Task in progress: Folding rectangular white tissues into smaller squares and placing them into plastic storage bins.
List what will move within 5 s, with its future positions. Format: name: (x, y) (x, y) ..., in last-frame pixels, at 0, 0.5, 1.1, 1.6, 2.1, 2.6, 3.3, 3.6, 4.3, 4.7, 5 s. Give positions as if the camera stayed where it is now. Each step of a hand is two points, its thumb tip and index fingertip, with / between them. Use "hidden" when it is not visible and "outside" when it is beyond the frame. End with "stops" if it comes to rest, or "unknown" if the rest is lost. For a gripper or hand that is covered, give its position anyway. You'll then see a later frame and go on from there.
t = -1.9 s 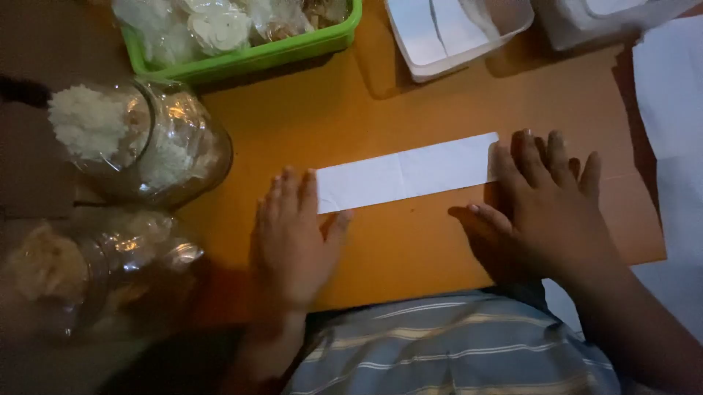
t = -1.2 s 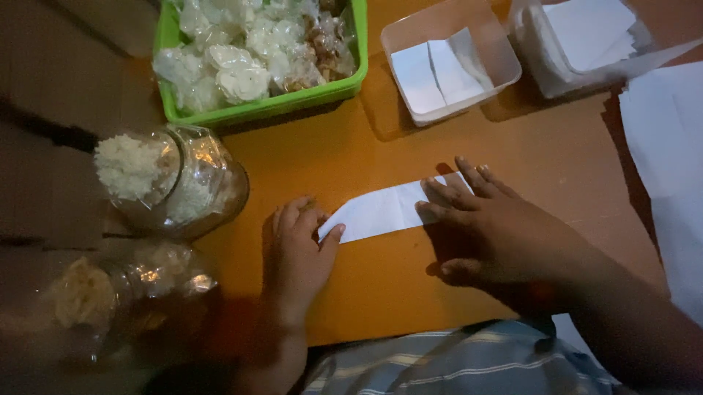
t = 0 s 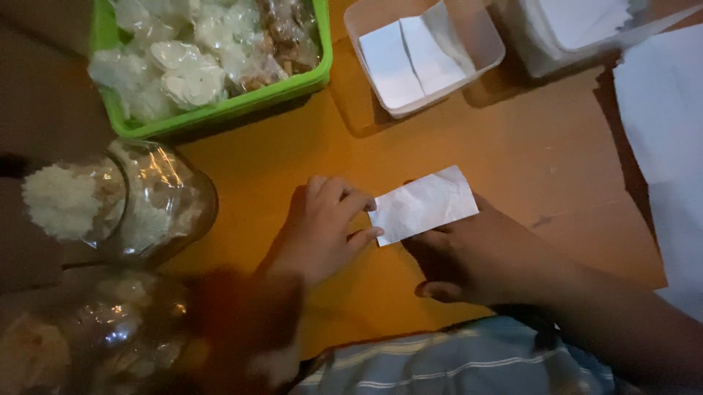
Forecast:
white tissue: (424, 205) (422, 209) (428, 207) (429, 208) (442, 204) (438, 205) (416, 189) (416, 153) (389, 40) (392, 49) (393, 51)
left hand: (377, 234)/(372, 209) (376, 233)/(369, 209) (384, 236)/(381, 201) (416, 257)/(409, 195) (419, 259)/(408, 199) (404, 229)/(380, 201) (395, 206)/(373, 179) (407, 166)/(396, 175) (379, 60)/(371, 38) (366, 54)/(366, 46) (368, 51)/(363, 48)
right hand: (425, 297)/(398, 233) (479, 206)/(473, 156) (403, 267)/(409, 191) (416, 270)/(418, 193) (453, 241)/(492, 161) (464, 228)/(484, 169) (429, 184)/(434, 186) (429, 143)/(434, 144) (416, 55)/(412, 46) (416, 60)/(407, 59) (412, 66)/(402, 68)

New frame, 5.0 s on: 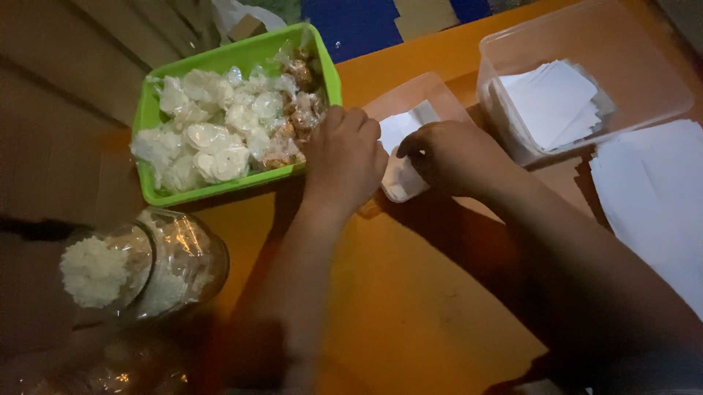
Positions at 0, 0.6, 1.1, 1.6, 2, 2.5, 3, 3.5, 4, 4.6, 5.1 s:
white tissue: (398, 140) (399, 142) (408, 163) stops
white tissue: (659, 203) (659, 203) (659, 203) (642, 212) (634, 213) (641, 203) (416, 274) (404, 293) (409, 299) (408, 296) (402, 297)
left hand: (376, 142)/(373, 140) (377, 151)/(376, 145) (511, 237)/(525, 215) (611, 263)/(661, 247) (634, 269)/(666, 253) (640, 248)/(653, 250) (395, 339)/(396, 338) (372, 372)/(358, 350) (393, 360)/(372, 319) (393, 344)/(370, 292) (333, 369)/(312, 315)
right hand: (414, 153)/(405, 153) (419, 150)/(422, 149) (628, 233)/(622, 199) (659, 331)/(692, 308) outside outside (527, 357)/(518, 341) (478, 343)/(466, 314) (442, 358)/(427, 294) (414, 356)/(408, 295) (483, 353)/(478, 288)

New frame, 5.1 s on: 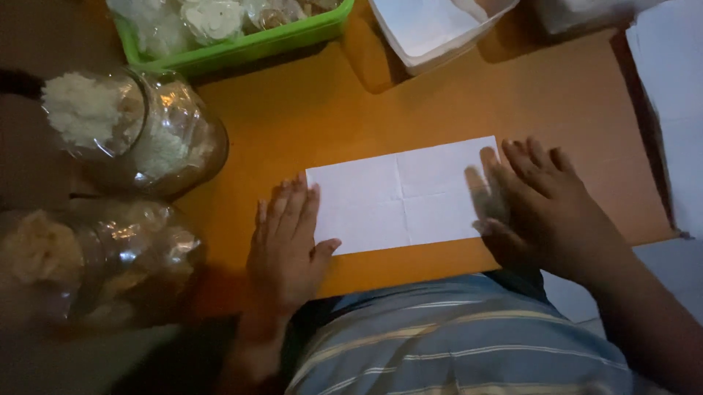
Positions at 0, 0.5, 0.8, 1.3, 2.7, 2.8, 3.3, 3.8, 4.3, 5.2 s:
white tissue: (402, 197) (403, 215) (406, 239) (396, 218) (397, 211) (398, 210) (384, 210) (382, 211) (385, 207) (428, 192)
left hand: (335, 243)/(315, 188) (355, 299)/(343, 262) (336, 290)/(338, 282) (318, 232)/(312, 232) (373, 263)/(354, 206) (368, 261)/(346, 207) (341, 255)/(303, 207) (328, 232)/(293, 208) (348, 216)/(330, 194) (376, 220)/(376, 190)
right hand: (484, 224)/(488, 157) (487, 290)/(481, 230) (501, 276)/(494, 258) (505, 228)/(501, 210) (470, 269)/(462, 205) (479, 266)/(479, 200) (439, 265)/(421, 204) (436, 269)/(419, 196) (420, 272)/(408, 208) (422, 266)/(421, 214)

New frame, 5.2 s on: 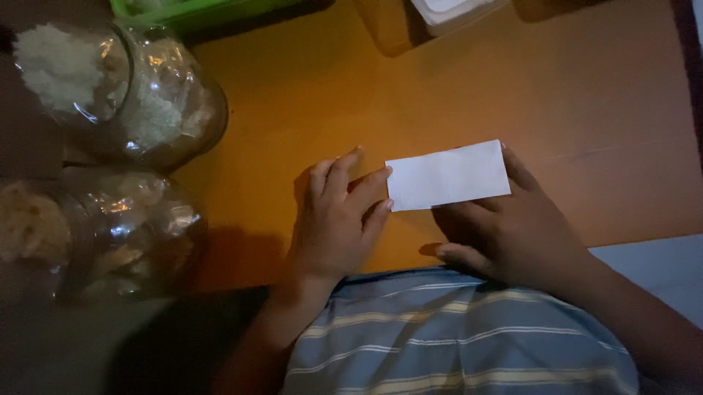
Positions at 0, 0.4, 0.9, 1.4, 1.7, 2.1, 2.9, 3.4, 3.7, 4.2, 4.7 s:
white tissue: (447, 176) (438, 180) (433, 178) (436, 179) (437, 182) (457, 177) (467, 175) (465, 177) (481, 202) outside outside
left hand: (387, 202)/(388, 170) (384, 204)/(387, 173) (377, 205)/(390, 173) (378, 199)/(382, 158) (382, 194)/(375, 154) (389, 204)/(387, 161) (421, 252)/(429, 211) (412, 189)/(400, 170) (430, 186)/(439, 169) outside outside
right hand: (434, 253)/(436, 198) (436, 247)/(437, 186) (396, 267)/(386, 197) (401, 275)/(384, 209) (402, 276)/(385, 210) (452, 268)/(441, 212) (493, 260)/(522, 180) (516, 217)/(506, 150) (471, 186)/(468, 129) outside outside

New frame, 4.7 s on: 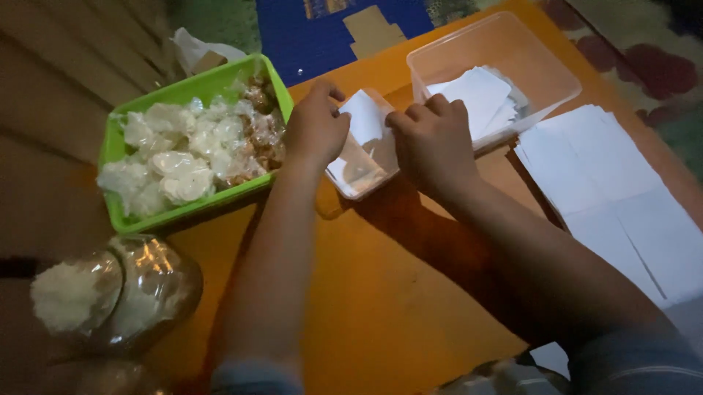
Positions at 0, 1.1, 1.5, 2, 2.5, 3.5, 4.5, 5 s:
white tissue: (358, 134) (365, 143) (367, 153) (369, 155) (365, 154) (357, 157) stops
left hand: (346, 118)/(342, 101) (351, 127)/(355, 126) (361, 130)/(354, 125) (371, 141)/(375, 142) (365, 122)/(369, 124) (454, 143)/(460, 134) (601, 228)/(609, 183) (564, 200)/(607, 185)
right hand: (398, 129)/(392, 125) (377, 156)/(389, 145) (380, 166)/(396, 159) (377, 163)/(390, 155) (376, 175)/(384, 162) (490, 188)/(487, 147) (632, 265)/(647, 237) outside

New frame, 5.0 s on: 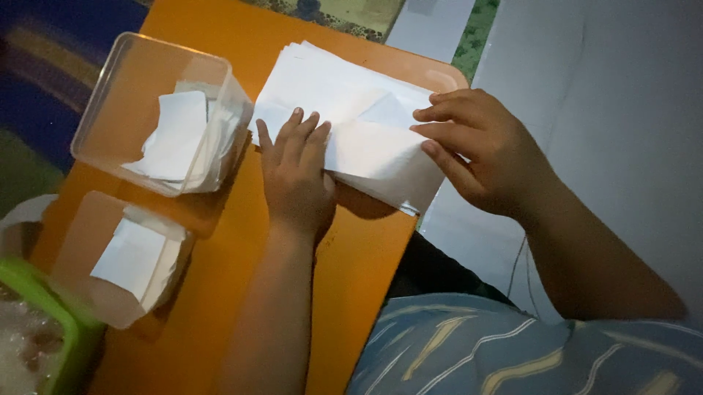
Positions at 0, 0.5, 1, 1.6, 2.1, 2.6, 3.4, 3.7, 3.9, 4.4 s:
white tissue: (346, 137) (328, 210) (249, 374) outside (239, 380) (231, 390) (240, 393) outside outside outside
left hand: (317, 161)/(327, 127) (231, 259)/(241, 229) outside outside outside outside/(207, 394) outside outside outside outside
right hand: (424, 146)/(413, 128) (407, 173)/(386, 174) (279, 292)/(276, 292) (268, 326)/(248, 313) (270, 290)/(289, 281) outside (331, 378)/(250, 372) (359, 378)/(300, 368) (355, 375)/(322, 377) (345, 323)/(323, 326)

